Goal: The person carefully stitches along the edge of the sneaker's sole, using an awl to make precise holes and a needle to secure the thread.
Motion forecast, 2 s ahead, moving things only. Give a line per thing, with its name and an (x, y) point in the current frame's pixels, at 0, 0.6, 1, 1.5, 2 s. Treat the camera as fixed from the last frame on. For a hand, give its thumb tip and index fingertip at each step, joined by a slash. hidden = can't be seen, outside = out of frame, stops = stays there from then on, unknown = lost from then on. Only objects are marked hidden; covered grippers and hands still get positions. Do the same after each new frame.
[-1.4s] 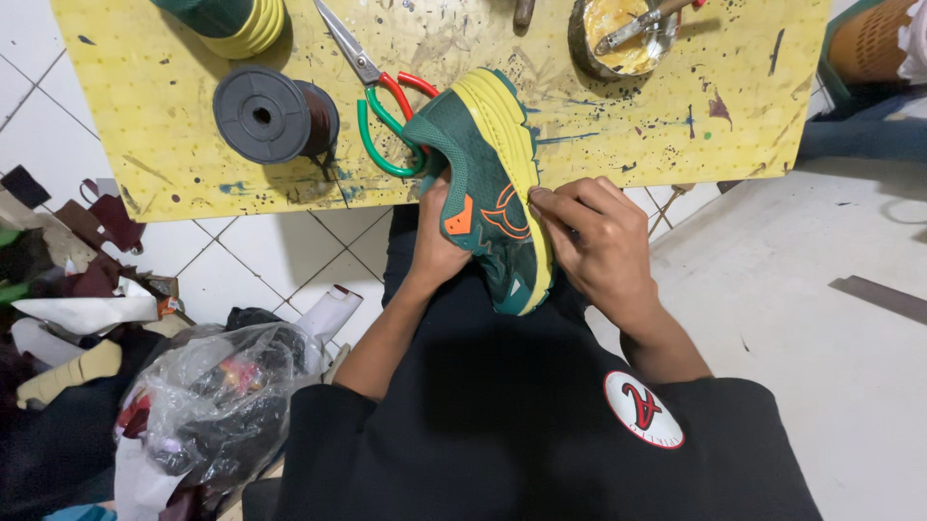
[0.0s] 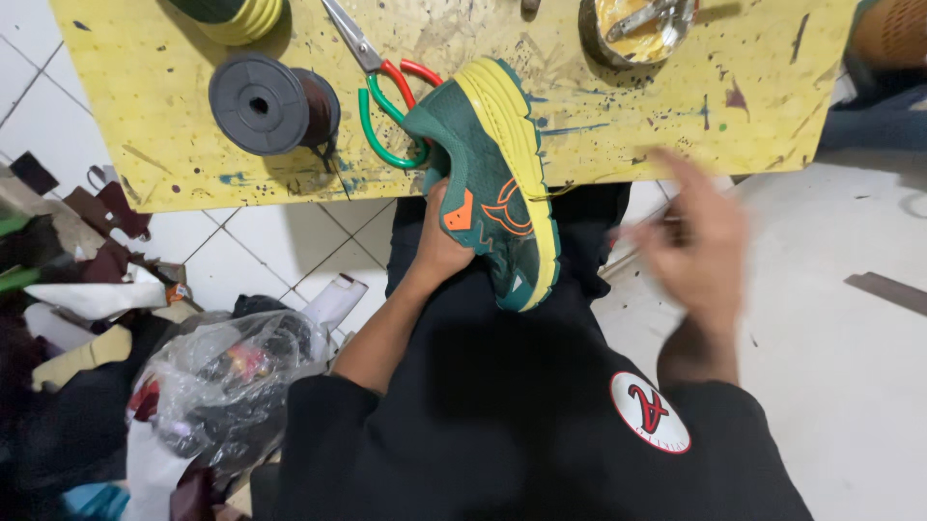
stitching awl: (666, 224) hidden hidden hidden (644, 171)
left hand: (489, 216)/(478, 212) (472, 219)/(474, 190) (501, 216)/(504, 199) (511, 219)/(505, 216) (501, 225)/(487, 235)
right hand: (644, 220)/(665, 152) (522, 241)/(574, 262) (516, 236)/(552, 215) (516, 234)/(553, 247) (617, 178)/(622, 149)

